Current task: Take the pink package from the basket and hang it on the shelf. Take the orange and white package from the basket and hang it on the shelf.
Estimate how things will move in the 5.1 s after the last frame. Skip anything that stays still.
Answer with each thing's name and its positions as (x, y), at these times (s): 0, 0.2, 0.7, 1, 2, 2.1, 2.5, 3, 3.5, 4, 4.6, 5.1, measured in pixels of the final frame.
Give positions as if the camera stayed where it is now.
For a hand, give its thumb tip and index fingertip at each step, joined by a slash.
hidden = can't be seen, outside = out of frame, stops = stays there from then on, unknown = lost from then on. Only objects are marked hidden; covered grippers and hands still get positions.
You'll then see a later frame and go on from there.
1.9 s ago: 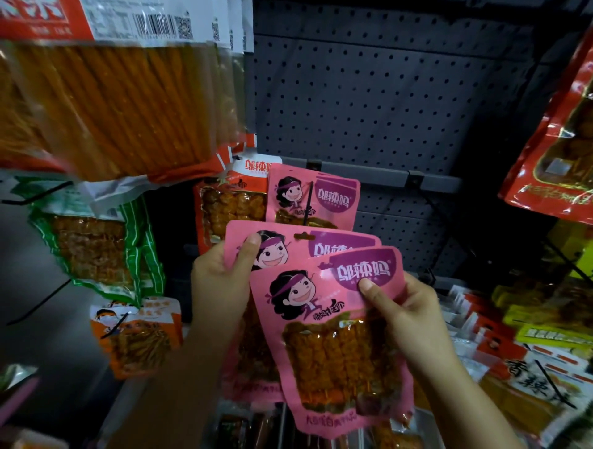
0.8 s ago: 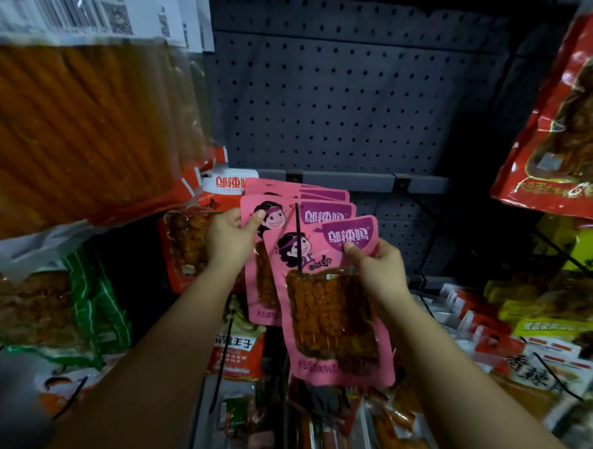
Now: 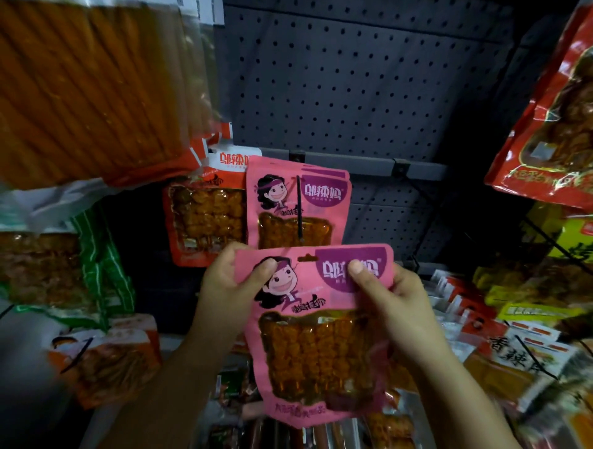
pink snack package: (317, 333) (310, 347) (298, 333) (294, 306) (292, 326) (294, 322) (296, 304) (298, 241) (299, 237) (276, 232) stops
left hand: (273, 262)/(266, 258) (272, 268)/(252, 269) (263, 243)/(253, 238) (260, 246)/(256, 241) (256, 243)/(244, 236) (264, 237)/(249, 233) (263, 250)/(261, 234) (265, 202)/(262, 207) (262, 240)/(255, 236) (303, 284)/(298, 283) outside outside
right hand: (352, 265)/(337, 273) (355, 278)/(339, 278) (349, 252)/(330, 259) (339, 254)/(325, 261) (347, 255)/(332, 254) (343, 250)/(328, 256) (345, 256)/(330, 259) (336, 204)/(332, 211) (325, 251)/(330, 260) (366, 302)/(372, 301) outside outside

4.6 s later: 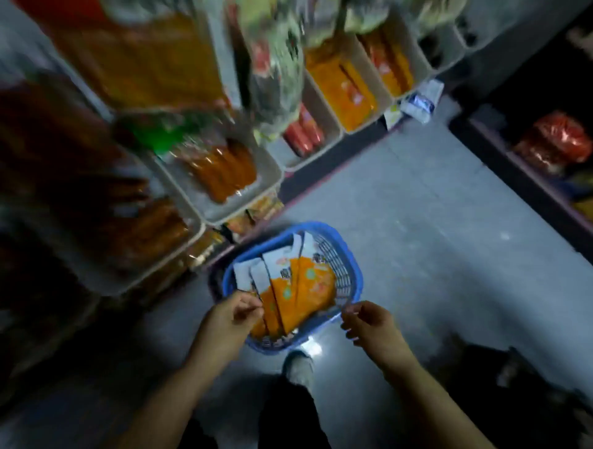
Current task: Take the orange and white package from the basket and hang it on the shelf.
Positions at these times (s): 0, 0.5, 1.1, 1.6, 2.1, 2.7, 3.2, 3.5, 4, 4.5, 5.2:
orange and white snack package: (293, 278) (295, 272) (276, 272) (274, 268) hidden hidden hidden hidden hidden hidden hidden
orange and white snack package: (313, 278) (315, 275) (300, 284) (316, 284) (311, 260) hidden hidden hidden hidden hidden hidden
left hand: (258, 317)/(260, 314) (295, 267)/(290, 255) (285, 271)/(284, 263) (271, 268)/(265, 265) unknown
right hand: (344, 316)/(343, 324) (322, 279)/(328, 269) (299, 260)/(307, 259) (327, 281)/(328, 276) (414, 216)/(372, 217) unknown

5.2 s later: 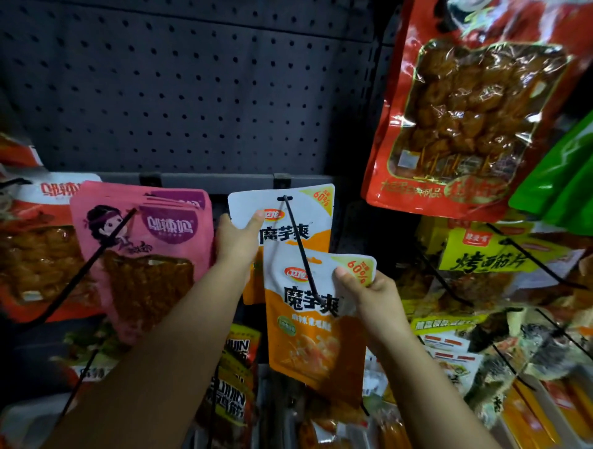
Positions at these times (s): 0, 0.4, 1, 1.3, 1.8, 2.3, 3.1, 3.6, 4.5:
orange and white snack package: (285, 236) (289, 257) (289, 257) (289, 257) (289, 257) hidden hidden hidden hidden
orange and white snack package: (317, 319) (320, 391) outside (317, 416) (295, 309) (282, 249) (288, 242) stops
left hand: (259, 208)/(242, 214) (274, 291)/(279, 280) (282, 320)/(282, 297) (266, 302)/(266, 292) (248, 257)/(250, 251) (247, 216)/(242, 215) (345, 424)/(347, 407) outside outside
right hand: (336, 268)/(334, 277) (344, 310)/(336, 313) (375, 302)/(367, 308) (351, 293)/(342, 302) (337, 257)/(334, 261) (318, 217)/(318, 227) (419, 424)/(420, 425) outside outside

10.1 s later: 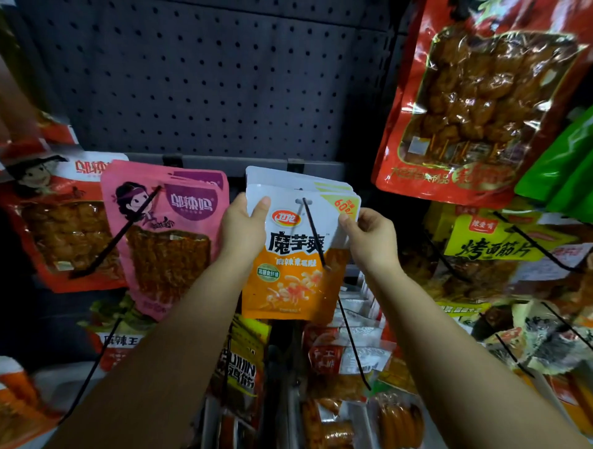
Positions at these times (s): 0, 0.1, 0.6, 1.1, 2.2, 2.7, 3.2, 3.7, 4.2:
orange and white snack package: (296, 254) (298, 247) (298, 245) (283, 249) stops
orange and white snack package: hidden hidden hidden hidden outside outside outside outside (327, 367)
orange and white snack package: hidden hidden hidden hidden outside outside outside outside (427, 426)
left hand: (264, 193)/(260, 190) (264, 189)/(255, 186) (264, 249)/(257, 247) (277, 324)/(258, 304) outside outside outside outside (318, 346)/(325, 325)
right hand: (342, 212)/(337, 216) (340, 205)/(336, 210) (325, 268)/(330, 273) (360, 321)/(363, 315) outside outside outside outside (453, 370)/(456, 348)

